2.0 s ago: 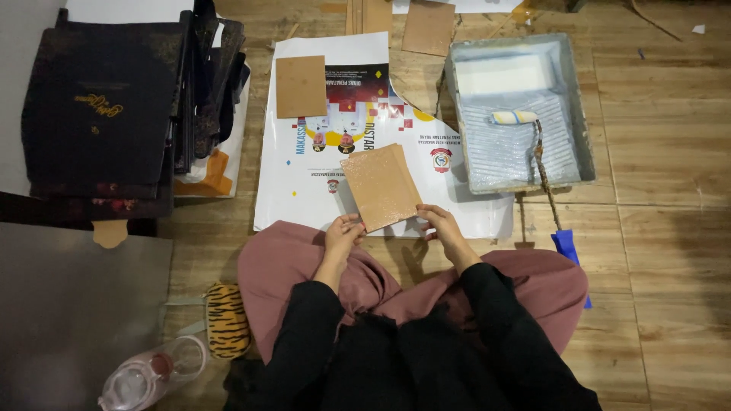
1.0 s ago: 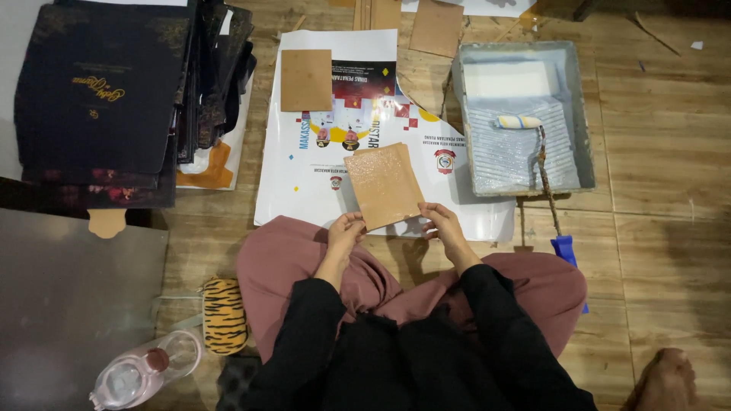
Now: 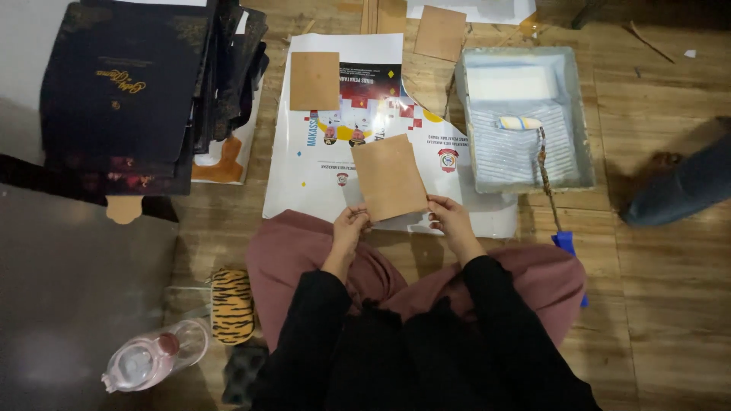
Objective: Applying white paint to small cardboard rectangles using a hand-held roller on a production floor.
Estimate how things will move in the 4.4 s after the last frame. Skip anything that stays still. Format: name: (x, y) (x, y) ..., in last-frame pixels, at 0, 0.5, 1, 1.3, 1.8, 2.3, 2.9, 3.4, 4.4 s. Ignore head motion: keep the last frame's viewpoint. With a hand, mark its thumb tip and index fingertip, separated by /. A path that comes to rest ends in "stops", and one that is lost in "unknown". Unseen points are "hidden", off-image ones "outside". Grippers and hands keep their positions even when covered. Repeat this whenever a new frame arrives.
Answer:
brown cardboard rectangle: (389, 178) (398, 170) (374, 92) (480, 24) (442, 39) (410, 144) (379, 104) outside outside
left hand: (367, 216)/(365, 208) (309, 250)/(308, 230) (248, 368)/(246, 351) (271, 387)/(270, 373) (228, 396)/(223, 373) (248, 303)/(244, 274) (303, 173)/(304, 163) (305, 175)/(312, 172) (311, 183)/(311, 178)
right hand: (430, 203)/(429, 200) (438, 206)/(437, 202) (424, 118)/(413, 109) (528, 40)/(524, 40) (475, 114)/(468, 93) (453, 179)/(452, 176) (415, 141)/(415, 138) (375, 14)/(374, 12) (439, 192)/(440, 185)

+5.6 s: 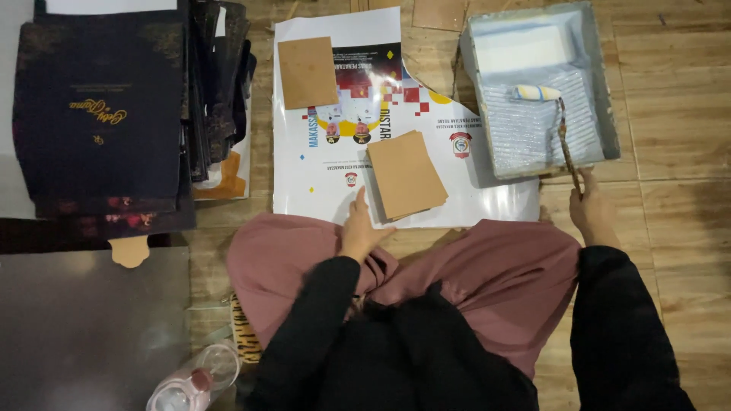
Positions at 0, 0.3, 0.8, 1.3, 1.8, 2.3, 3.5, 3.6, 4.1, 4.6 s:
paint roller with blue handle: (570, 166) (567, 153) (542, 149) (527, 143) (523, 138) (519, 137) (522, 154) (530, 151) (538, 147) (553, 152)
brown cardboard rectangle: (307, 73) (307, 73) (307, 73) (307, 73) (307, 68) (305, 64) outside stops
left hand: (392, 230)/(360, 188) (389, 229)/(367, 181) (344, 186)/(341, 170) (308, 116)/(311, 117) (301, 100)/(301, 103) (304, 105)/(298, 107) (323, 178)/(324, 170) (324, 194)/(326, 186) (325, 196)/(329, 187) (327, 197)/(332, 188)
right hand: (576, 191)/(582, 170) (573, 172)/(572, 145) (550, 176)/(556, 147) (529, 161)/(544, 146) (518, 153)/(522, 140) (514, 153)/(514, 141) (529, 175)/(555, 168) (530, 182)/(557, 174) (537, 172)/(555, 180) (554, 172)/(553, 142)

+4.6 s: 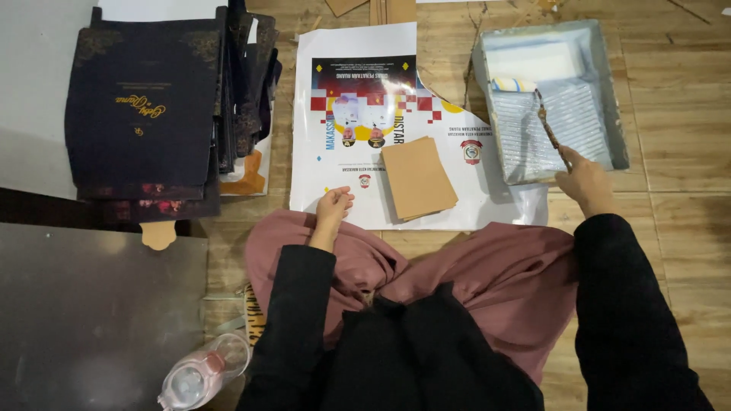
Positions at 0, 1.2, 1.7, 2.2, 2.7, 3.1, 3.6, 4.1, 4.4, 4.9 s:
paint roller with blue handle: (563, 158) (623, 191) (610, 136) (595, 187) (526, 214) (503, 246) (457, 202) (481, 255) (450, 202) (477, 261)
left hand: (345, 198)/(349, 190) (348, 198)/(352, 191) (345, 195)/(349, 188) (350, 188)/(350, 188) (358, 197)/(359, 194) (369, 195)/(357, 209) (371, 211)/(370, 210) (368, 209)/(367, 208) stops
right hand: (564, 177)/(563, 149) (655, 218)/(639, 199) (615, 149)/(611, 138) (599, 211)/(597, 183) (557, 262)/(542, 218) (541, 303)/(517, 251) (475, 227)/(457, 196) (509, 298)/(483, 254) (458, 232)/(449, 198) (508, 304)/(481, 258)

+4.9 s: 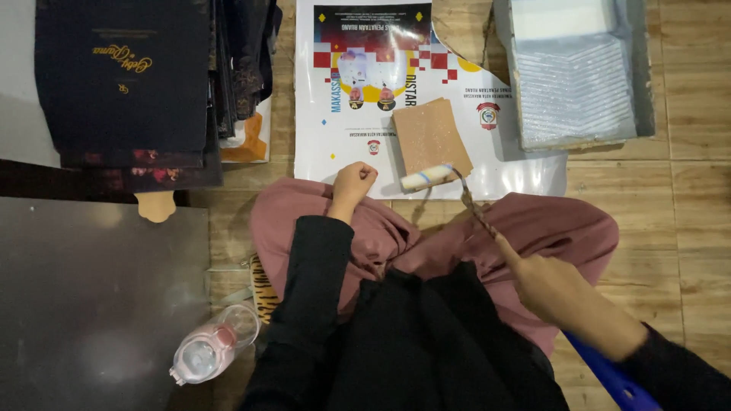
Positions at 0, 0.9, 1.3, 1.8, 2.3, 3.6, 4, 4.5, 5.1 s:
paint roller with blue handle: (496, 235) (527, 227) (498, 163) (515, 214) (505, 191) (480, 174) (490, 174) (495, 205) (619, 132)
right hand: (527, 280)/(501, 233) (547, 261)/(527, 219) (504, 192)/(492, 158) (544, 251)/(510, 206) (519, 228)/(493, 218) (494, 196)/(480, 165) (516, 208)/(501, 178) (517, 243)/(501, 213) (621, 157)/(622, 127)

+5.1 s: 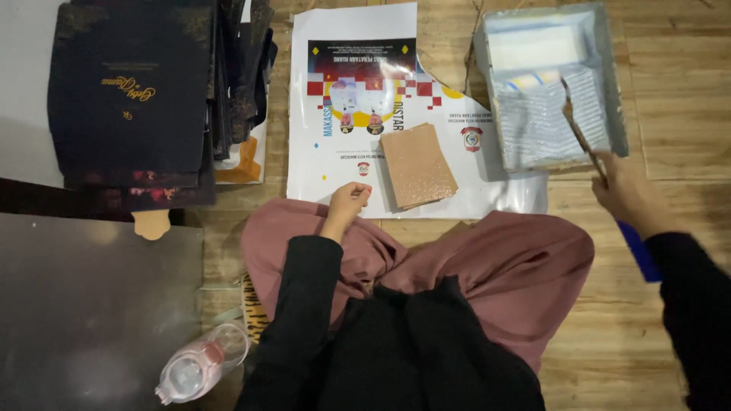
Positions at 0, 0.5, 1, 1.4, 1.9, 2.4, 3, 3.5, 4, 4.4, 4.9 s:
paint roller with blue handle: (592, 156) (576, 167) (580, 173) stops
brown cardboard rectangle: (418, 166) (418, 166) (425, 172) (426, 174) (424, 175) (424, 174) (425, 176) (424, 175) (409, 179) (404, 181) (407, 168)
left hand: (366, 194)/(369, 192) (396, 201)/(396, 196) (397, 204)/(395, 195) (400, 209)/(398, 199) (398, 212)/(395, 198) (398, 214)/(393, 201) (405, 210)/(401, 206) (398, 209)/(396, 207) (403, 196)/(387, 201) (378, 214)/(382, 201) (382, 206)/(381, 189)
right hand: (598, 180)/(597, 152) (570, 177)/(587, 165) (470, 201)/(468, 191) (467, 201)/(465, 192) (461, 205)/(457, 199) (458, 197)/(454, 198) (462, 195)/(458, 200) (461, 190)/(460, 197) (458, 191)/(450, 204) (464, 187)/(458, 196) (479, 178)/(470, 180)

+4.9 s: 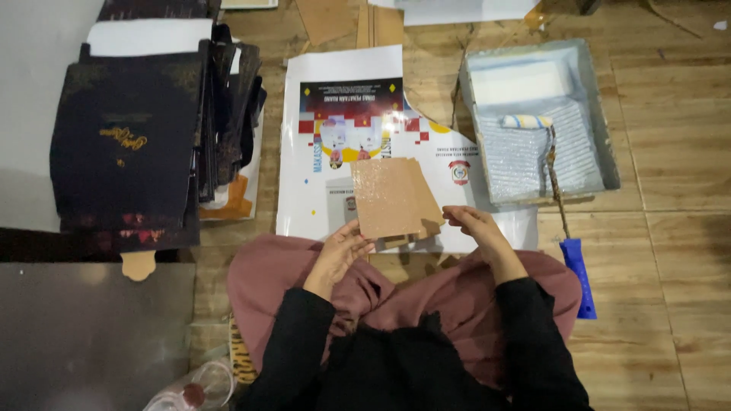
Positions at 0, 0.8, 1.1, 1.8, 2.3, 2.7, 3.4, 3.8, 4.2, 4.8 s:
brown cardboard rectangle: (387, 199) (430, 48) stops
left hand: (362, 238)/(362, 221) (378, 126)/(359, 119) (340, 214)/(298, 187) (296, 218)/(276, 190) (317, 216)/(304, 197) (323, 214)/(319, 206) (328, 215)/(321, 220) (324, 215)/(325, 219) (331, 216)/(322, 222) (329, 207)/(324, 220)
right hand: (454, 210)/(447, 211) (468, 183)/(457, 184) (458, 191)/(454, 188) (569, 211)/(584, 204) (501, 203)/(509, 185) (563, 224)/(589, 205) (560, 220)/(585, 203) (560, 219)/(586, 204) (561, 220)/(586, 205) (484, 227)/(491, 214)

